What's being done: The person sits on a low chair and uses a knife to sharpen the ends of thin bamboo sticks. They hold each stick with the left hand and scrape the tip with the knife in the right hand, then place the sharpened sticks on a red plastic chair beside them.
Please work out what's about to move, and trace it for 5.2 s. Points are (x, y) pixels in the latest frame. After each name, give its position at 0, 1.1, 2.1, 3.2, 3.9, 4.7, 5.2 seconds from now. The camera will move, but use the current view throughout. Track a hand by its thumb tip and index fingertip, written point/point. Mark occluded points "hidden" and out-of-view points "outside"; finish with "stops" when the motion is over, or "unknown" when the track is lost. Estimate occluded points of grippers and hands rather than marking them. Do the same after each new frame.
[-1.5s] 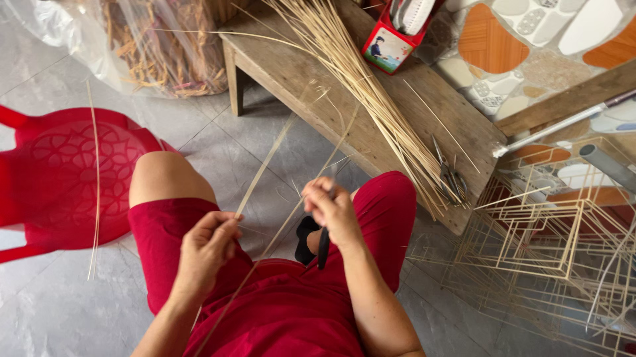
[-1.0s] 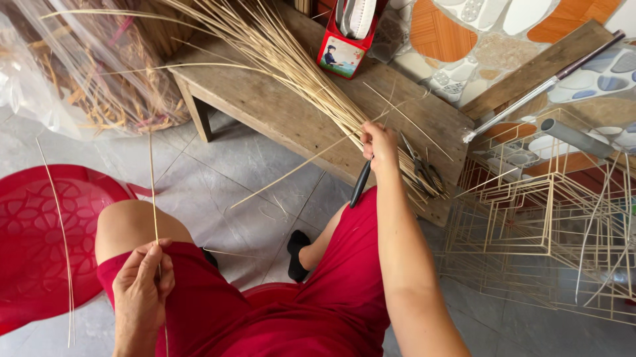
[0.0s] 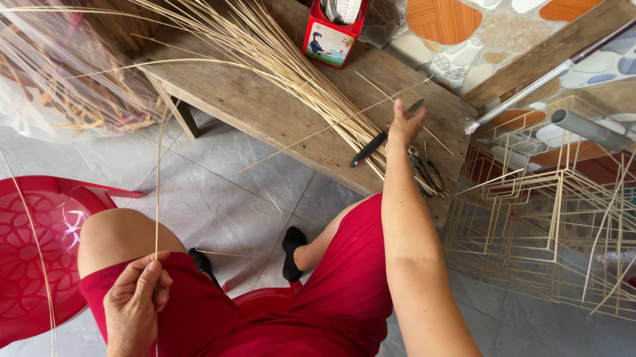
black-handled knife: (386, 135) (379, 140) (379, 140) (379, 140) (376, 151) (302, 233) (253, 304)
metal scissors: (427, 171) (471, 160) (287, 253) (414, 200) (405, 214) stops
thin bamboo stick: (157, 233) (180, 262) (200, 275) (184, 268) (179, 276) (186, 282) (246, 275)
left hand: (154, 263)/(165, 255) (168, 280)/(182, 271) (185, 289)/(201, 281) (173, 282)/(186, 281) (169, 285)/(185, 283) (173, 295)/(193, 291) (216, 310)/(234, 300)
right hand: (397, 98)/(428, 103) (463, 167)/(489, 148) (294, 250)/(289, 218) (413, 157)/(430, 142) (376, 143)/(384, 134) (296, 241)/(286, 215) (254, 315)/(234, 268)

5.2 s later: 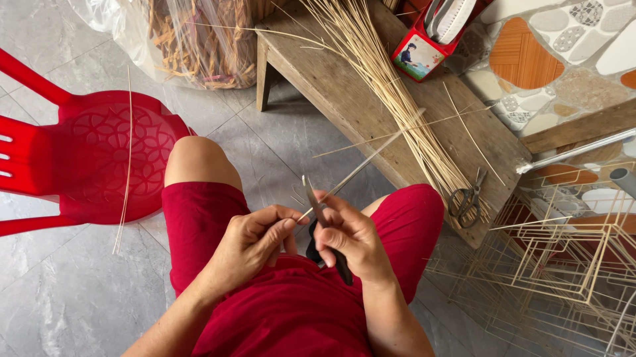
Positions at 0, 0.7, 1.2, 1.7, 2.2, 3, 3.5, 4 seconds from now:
black-handled knife: (324, 226) (323, 231) (365, 212) (397, 199) (320, 240) (367, 207) (304, 271) (336, 231)
thin bamboo stick: (320, 203) (335, 207) (294, 243) (245, 239) (298, 212) (277, 245) (225, 151) (266, 199)
left hand: (289, 223)/(302, 223) (292, 241)/(299, 235) (257, 266)/(266, 261) (219, 260)/(231, 256) (272, 237)/(284, 235) (246, 262)/(259, 264) (243, 190)/(249, 180) (289, 237)/(299, 231)
right hand: (326, 232)/(316, 192) (318, 238)/(315, 214) (359, 211)/(352, 201) (397, 186)/(389, 167) (311, 244)/(304, 197) (367, 191)/(354, 181) (300, 269)/(274, 247) (340, 212)/(327, 180)

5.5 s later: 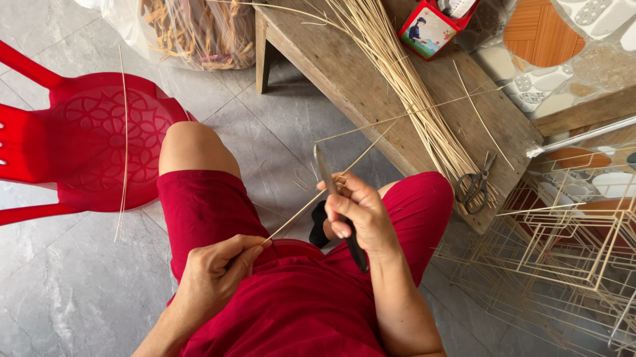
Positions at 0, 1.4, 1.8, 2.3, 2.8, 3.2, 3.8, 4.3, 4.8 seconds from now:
black-handled knife: (339, 206) (360, 188) (346, 203) (317, 217) (345, 193) (349, 196) (341, 195) (329, 211) (347, 193)
thin bamboo stick: (290, 221) (263, 233) (255, 220) (273, 225) (260, 235) (244, 226) (245, 233) stops
left hand: (257, 252)/(266, 243) (234, 255)/(246, 245) (241, 235)/(258, 231) (259, 238)/(275, 235) (244, 249)/(259, 239) (231, 243)/(244, 230) (242, 244)/(249, 225) (246, 241)/(252, 220) (247, 237)/(252, 215)
right hand: (330, 197)/(321, 190) (362, 163)/(354, 161) (337, 184)/(327, 158) (306, 213)/(292, 196) (338, 178)/(326, 166) (342, 184)/(333, 149) (329, 179)/(319, 163) (316, 201)/(304, 169) (335, 174)/(326, 155)

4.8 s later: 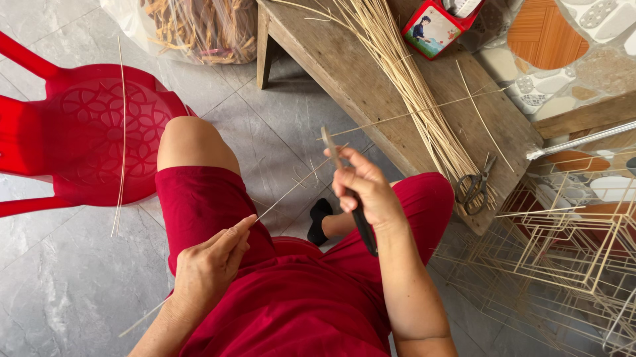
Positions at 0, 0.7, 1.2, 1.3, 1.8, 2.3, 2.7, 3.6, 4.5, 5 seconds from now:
black-handled knife: (349, 191) (311, 219) (369, 179) (369, 184) (311, 250) (337, 205) (311, 223) (362, 183) (342, 220) (317, 234)
thin bamboo stick: (241, 232) (291, 200) (265, 217) (270, 201) (247, 160) (255, 177) (292, 193) (277, 211) (285, 202) (294, 198)
left hand: (248, 234)/(253, 213) (268, 223)/(276, 216) (251, 232)/(261, 226) (249, 227)/(260, 223) (254, 169)/(258, 158) (253, 194)/(254, 183) (269, 207)/(275, 202) (255, 224)/(264, 224) (258, 220)/(263, 216) (273, 214)/(276, 209)
right hand: (337, 172)/(328, 153) (303, 212)/(291, 190) (363, 157)/(354, 135) (362, 164)/(354, 139) (298, 235)/(279, 203) (331, 190)/(318, 162) (300, 213)/(290, 185) (355, 166)/(346, 148) (344, 192)/(305, 179) (315, 206)/(277, 199)

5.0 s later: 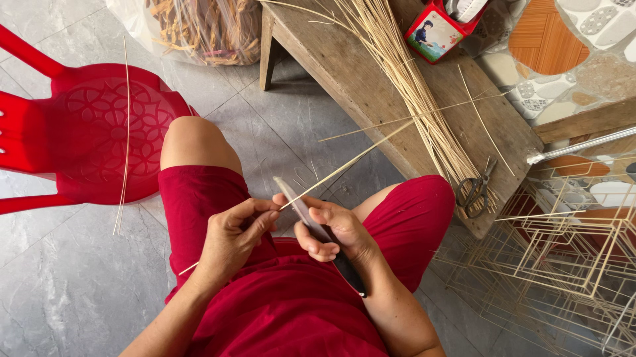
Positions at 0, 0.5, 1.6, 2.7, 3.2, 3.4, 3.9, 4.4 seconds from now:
black-handled knife: (319, 235) (346, 224) (326, 231) (348, 197) (328, 204) (333, 200) (359, 187) (359, 185)
thin bamboo stick: (296, 198) (385, 129) (319, 44) (293, 172) (297, 193) (296, 197) (270, 219) (246, 205)
left hand: (274, 215)/(278, 210) (321, 192)/(325, 154) (310, 59)/(315, 52) (290, 175)/(292, 159) (302, 193)/(305, 188) (297, 203)/(301, 196) (273, 220)/(280, 215) (240, 214)/(246, 209)
right hand: (317, 206)/(279, 199) (333, 189)/(303, 176) (304, 199)/(290, 192) (345, 185)/(328, 159) (317, 197)/(312, 175) (321, 193)/(317, 173) (351, 172)/(344, 162) (353, 164)/(346, 138)

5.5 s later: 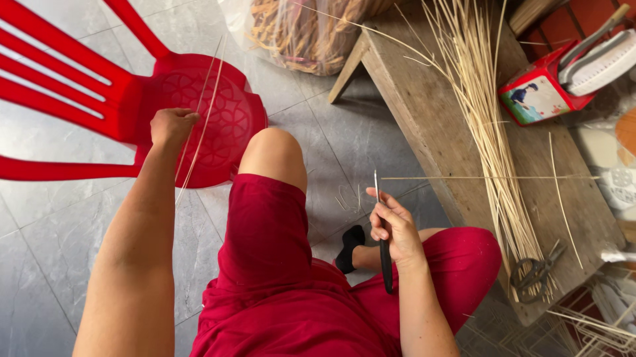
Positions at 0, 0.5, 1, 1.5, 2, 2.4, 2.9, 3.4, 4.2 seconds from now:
black-handled knife: (383, 233) (359, 229) (367, 224) (376, 219) (420, 214) (383, 240) (391, 249) (390, 255) (421, 245)
thin bamboo stick: (197, 117) (198, 144) stops
thin bamboo stick: (490, 178) (490, 178) (523, 175) (450, 145) (402, 193) (347, 230) (361, 178) (304, 232) (362, 240)
left hand: (197, 116)/(188, 111) (342, 124)/(347, 115) (414, 178)/(412, 180) (330, 194)/(339, 190) (281, 240)/(294, 234) (322, 237)/(332, 227) (353, 180)/(364, 177) (318, 211)/(325, 205) (316, 229)/(325, 221)
right hand: (379, 205)/(370, 192) (352, 201)/(356, 179) (330, 212)/(327, 214) (373, 196)/(380, 174) (430, 195)/(458, 162) (376, 224)/(383, 194) (392, 233)/(400, 202) (387, 227)/(387, 199) (422, 224)/(414, 189)

